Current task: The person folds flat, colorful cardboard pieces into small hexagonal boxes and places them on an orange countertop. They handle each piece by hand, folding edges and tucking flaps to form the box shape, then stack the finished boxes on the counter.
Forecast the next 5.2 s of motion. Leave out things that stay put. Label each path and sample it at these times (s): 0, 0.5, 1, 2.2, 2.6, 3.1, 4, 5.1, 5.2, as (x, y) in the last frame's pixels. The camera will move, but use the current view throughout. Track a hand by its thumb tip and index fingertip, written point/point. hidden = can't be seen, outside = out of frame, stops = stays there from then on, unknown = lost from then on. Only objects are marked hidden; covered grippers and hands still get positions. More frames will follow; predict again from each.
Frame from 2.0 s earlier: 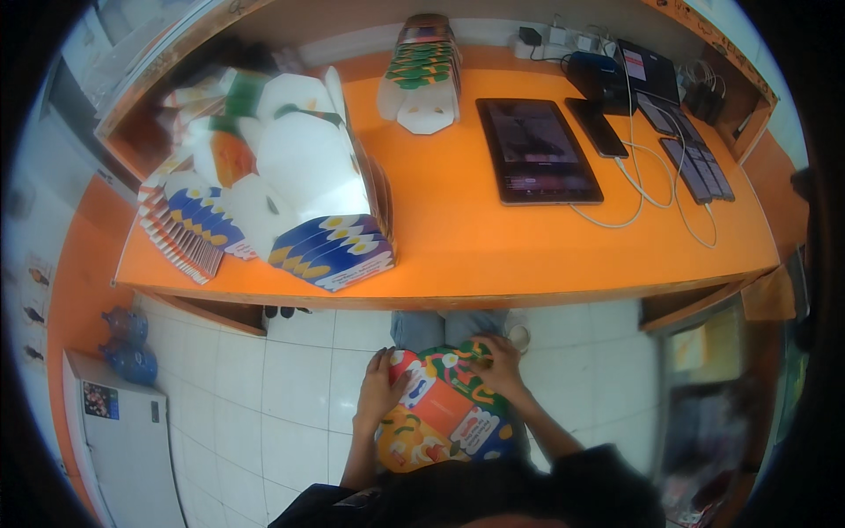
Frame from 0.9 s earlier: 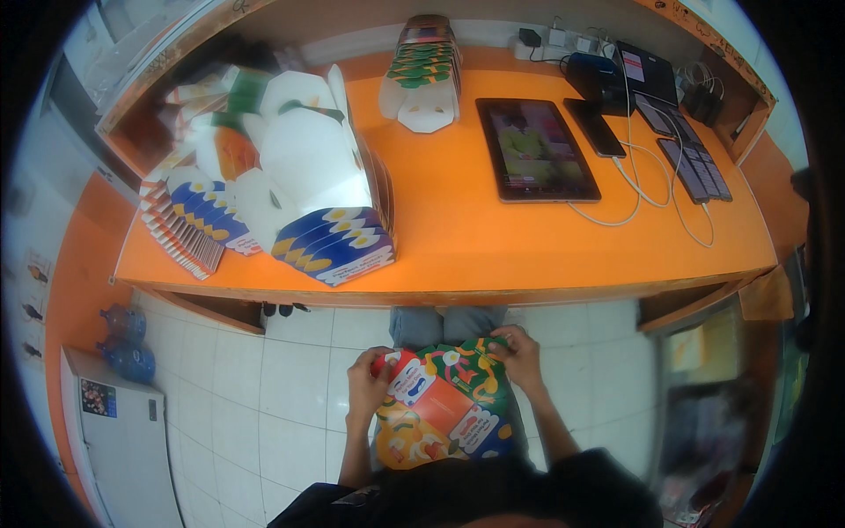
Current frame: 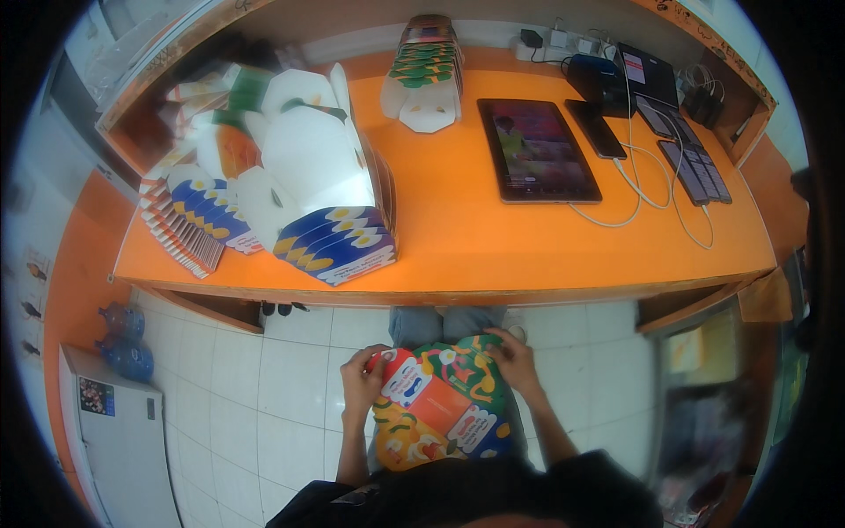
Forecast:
colorful cardboard box blank: (440, 405) (439, 404) (436, 405) (450, 398) (444, 400) (448, 405) (458, 393) (440, 421) (440, 420)
left hand: (386, 354)/(384, 350) (386, 356)/(379, 363) (380, 354)/(375, 354) (401, 386)/(405, 368) (314, 393)/(387, 362) (378, 398)/(404, 357) (419, 393)/(416, 377) (440, 410)/(428, 387) (440, 409)/(428, 386)
right hand: (488, 347)/(488, 332) (483, 352)/(484, 332) (483, 352)/(486, 340) (515, 328)/(512, 318) (510, 324)/(506, 314) (502, 328)/(500, 319) (475, 336)/(479, 308) (438, 426)/(429, 365) (438, 426)/(430, 364)

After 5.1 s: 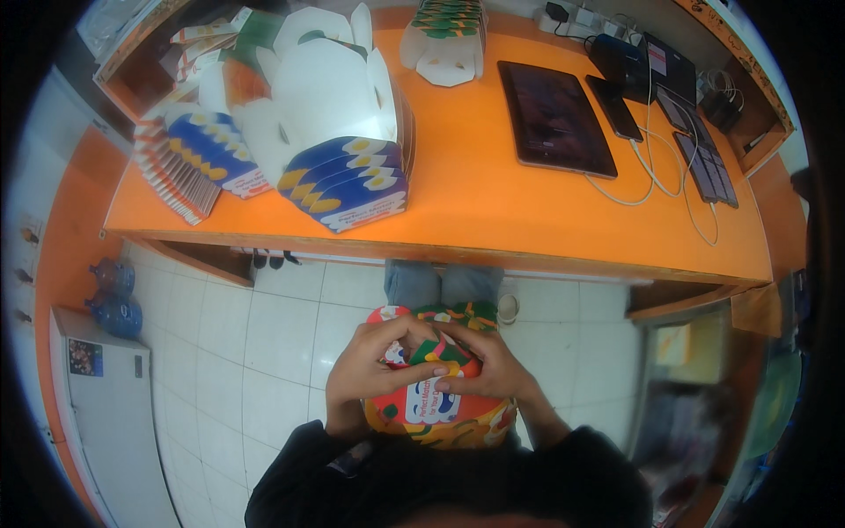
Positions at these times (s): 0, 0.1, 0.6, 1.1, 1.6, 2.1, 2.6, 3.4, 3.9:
left hand: (440, 374)/(430, 348) (440, 373)/(430, 347) (438, 375)/(440, 337) (438, 374)/(443, 334) (440, 375)/(445, 335) (439, 373)/(445, 334) (439, 372)/(446, 331) (436, 364)/(445, 329) (440, 344)/(437, 316)

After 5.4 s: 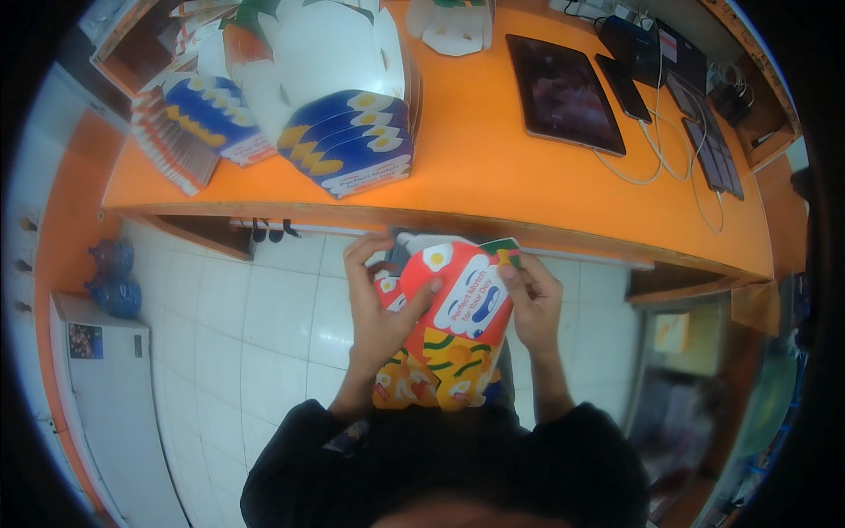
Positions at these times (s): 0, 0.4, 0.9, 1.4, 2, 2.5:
colorful cardboard box blank: (453, 321) (444, 306) (442, 318) (444, 323) (383, 315) (371, 303)
left hand: (438, 281)/(400, 251) (453, 303)/(450, 280) (431, 276)/(439, 269) (388, 275)/(440, 255) (422, 357)/(429, 333) (410, 354)/(414, 332)
right hand: (499, 269)/(493, 258) (494, 270)/(494, 249) (488, 272)/(486, 256) (474, 310)/(475, 299) (427, 344)/(438, 327) (416, 339)/(434, 327)

